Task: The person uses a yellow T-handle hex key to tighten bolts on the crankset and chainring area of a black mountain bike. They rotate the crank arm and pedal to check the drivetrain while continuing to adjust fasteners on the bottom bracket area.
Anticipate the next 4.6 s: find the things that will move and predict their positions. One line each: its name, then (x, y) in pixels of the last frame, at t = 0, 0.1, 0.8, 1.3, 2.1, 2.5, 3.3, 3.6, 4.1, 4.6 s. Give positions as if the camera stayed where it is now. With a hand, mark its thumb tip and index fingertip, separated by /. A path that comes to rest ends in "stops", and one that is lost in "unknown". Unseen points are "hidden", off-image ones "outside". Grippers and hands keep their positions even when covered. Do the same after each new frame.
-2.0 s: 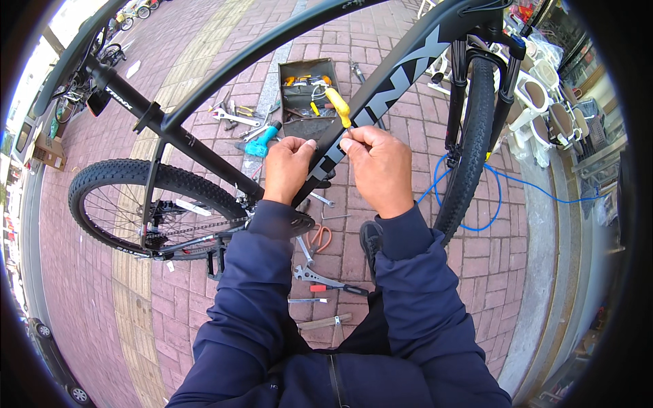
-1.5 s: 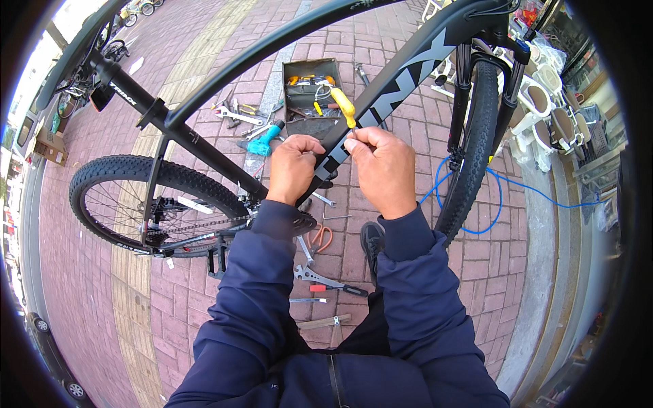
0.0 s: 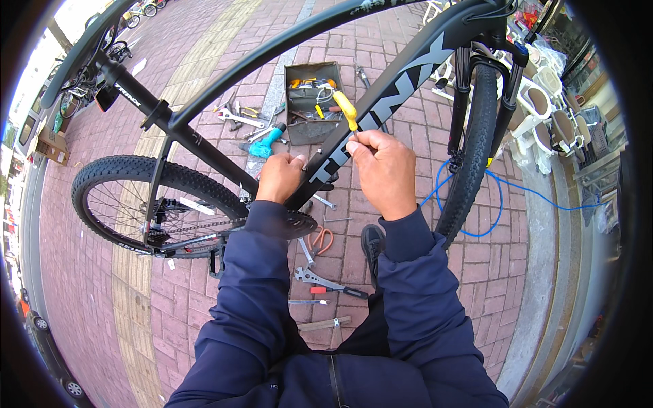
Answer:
yellow T-handle hex key: hidden (346, 111) (344, 111) (343, 111) (343, 111) (344, 112) (329, 116) (270, 193) (278, 194) (331, 133)
left hand: (304, 159)/(301, 165) (302, 166)/(296, 174) (300, 168)/(297, 170) (301, 171)/(297, 171) (303, 169)/(298, 172) (317, 151)/(314, 154) (308, 155)/(303, 136) (269, 187)/(275, 181) (272, 188)/(276, 180) (221, 169)/(229, 158)

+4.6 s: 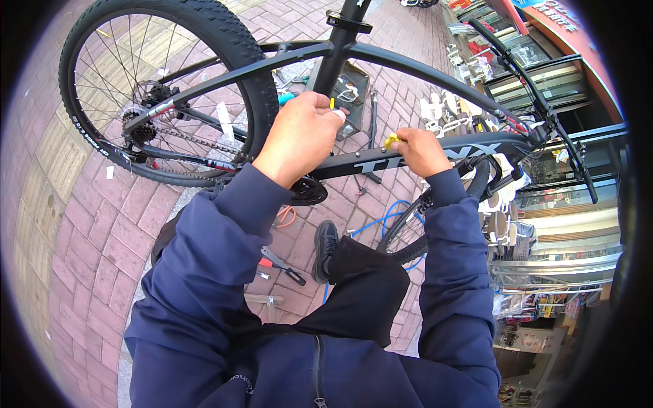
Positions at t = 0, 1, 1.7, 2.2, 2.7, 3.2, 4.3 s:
yellow T-handle hex key: (391, 141) (380, 140) (358, 142) (356, 144) (364, 169) (364, 134) (371, 99)
right hand: (393, 145)/(397, 144) (389, 135)/(391, 134) (363, 142)/(369, 141) (363, 142)/(364, 139) (347, 148)/(350, 152) (349, 132)/(349, 130) (361, 101)/(364, 85)

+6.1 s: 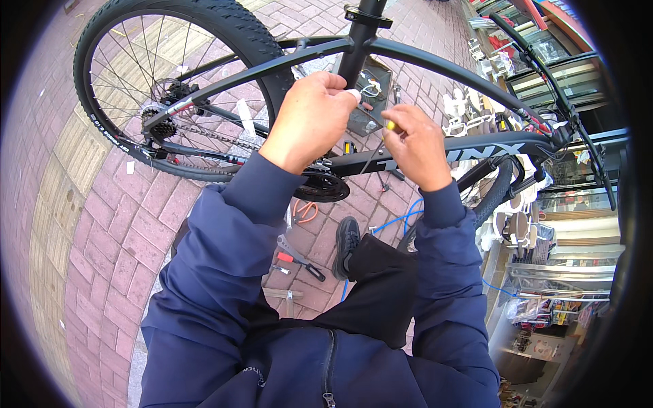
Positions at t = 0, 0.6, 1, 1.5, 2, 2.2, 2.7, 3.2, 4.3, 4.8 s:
yellow T-handle hex key: (389, 126) (372, 201) (386, 180) (375, 172) (367, 174) (367, 181) (368, 184) stops
left hand: (355, 94)/(347, 87) (298, 167)/(286, 162) (309, 200)/(301, 194) (316, 214)/(306, 173) (314, 210)/(306, 173) (313, 208)/(305, 172) (309, 201)/(306, 168) stops
right hand: (388, 131)/(385, 116) (371, 206)/(368, 197) (377, 182)/(382, 182) (371, 173)/(377, 175) (367, 173)/(368, 176) (366, 174)/(362, 178) (368, 170)/(364, 179) (369, 172)/(362, 181) (367, 171)/(357, 178) (365, 173)/(356, 181)

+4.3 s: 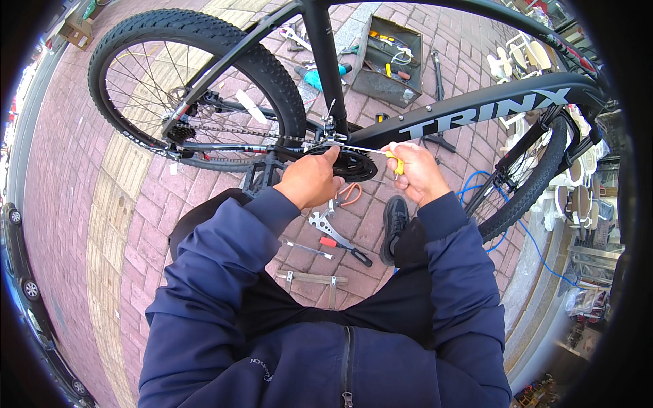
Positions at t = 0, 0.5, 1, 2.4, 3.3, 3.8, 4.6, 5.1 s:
yellow T-handle hex key: (395, 160) (393, 162) (395, 162) (380, 169) (386, 164) (384, 165) (372, 169) (406, 181)
left hand: (337, 181)/(331, 150) (339, 181)/(332, 152) (338, 179)/(332, 151) (331, 171)/(324, 155) (338, 174)/(332, 148) (338, 174)/(333, 148) (331, 175)/(324, 153) (335, 173)/(334, 173)
right hand: (393, 143)/(383, 152) (390, 145)/(381, 155) (393, 145)/(385, 155) (379, 150)/(370, 157) (387, 148)/(378, 162) (384, 148)/(374, 158) (373, 152)/(363, 162) (400, 159)/(390, 170)

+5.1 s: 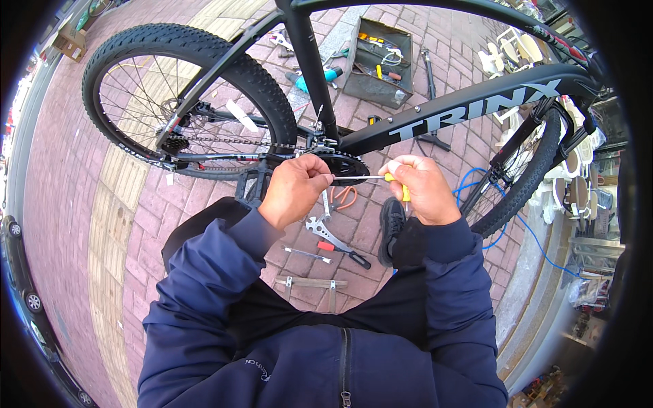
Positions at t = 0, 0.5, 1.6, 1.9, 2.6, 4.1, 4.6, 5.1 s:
yellow T-handle hex key: (397, 183) (426, 173) (414, 172) (405, 174) (427, 166) (334, 133) (351, 155) (383, 196)
black bicycle pedal with crank arm: (254, 187) (254, 187) (247, 186) (255, 195) (398, 209) stops
left hand: (327, 178)/(325, 178) (338, 186)/(344, 187) (303, 194)/(286, 164) (294, 212)/(277, 185) (250, 118)/(239, 116) (245, 114)/(245, 111) (222, 124)/(224, 127) (180, 140)/(188, 142)
right hand: (390, 162)/(381, 173) (424, 152)/(412, 162) (410, 154)/(400, 163) (401, 157)/(392, 165) (429, 147)/(417, 149) (328, 115)/(321, 92) (343, 139)/(343, 119) (375, 184)/(370, 160)

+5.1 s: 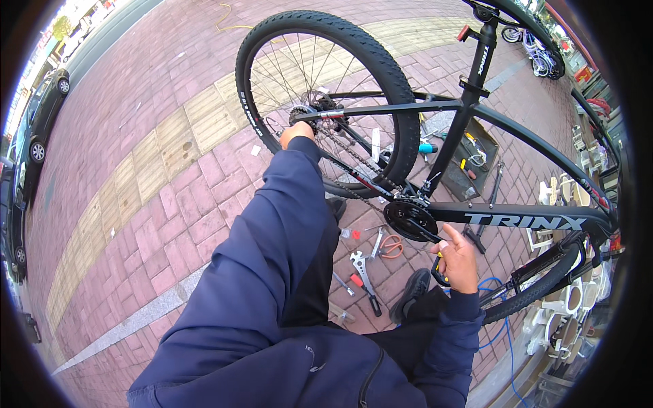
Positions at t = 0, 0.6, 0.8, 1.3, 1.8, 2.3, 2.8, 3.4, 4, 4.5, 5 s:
yellow T-handle hex key: (441, 255) (437, 255) (435, 255) (434, 257) (432, 258) (431, 260) (439, 254) (458, 192) (444, 167) (470, 184) (453, 164)
black bicycle pedal with crank arm: (440, 271) (440, 271) (440, 271) (440, 271) (440, 271) (440, 271) (440, 271) (450, 268) (453, 268) (455, 267) hidden
left hand: (298, 126)/(300, 132) (284, 149)/(283, 145) (285, 150)/(284, 148) (277, 147)/(278, 146) (292, 169)/(292, 165) (307, 168)/(304, 157) (403, 222)/(412, 190) (440, 197)/(436, 194) (425, 174)/(421, 172) (447, 190)/(444, 184) (435, 173)/(431, 167)
right hand: (442, 243)/(443, 226) (425, 251)/(424, 235) (423, 252)/(422, 235) (422, 254)/(421, 238) (420, 257)/(419, 239) (419, 259)/(420, 243) (443, 242)/(438, 226) (458, 260)/(463, 259) (361, 219)/(362, 211) (467, 271)/(464, 268) (356, 232)/(359, 231)

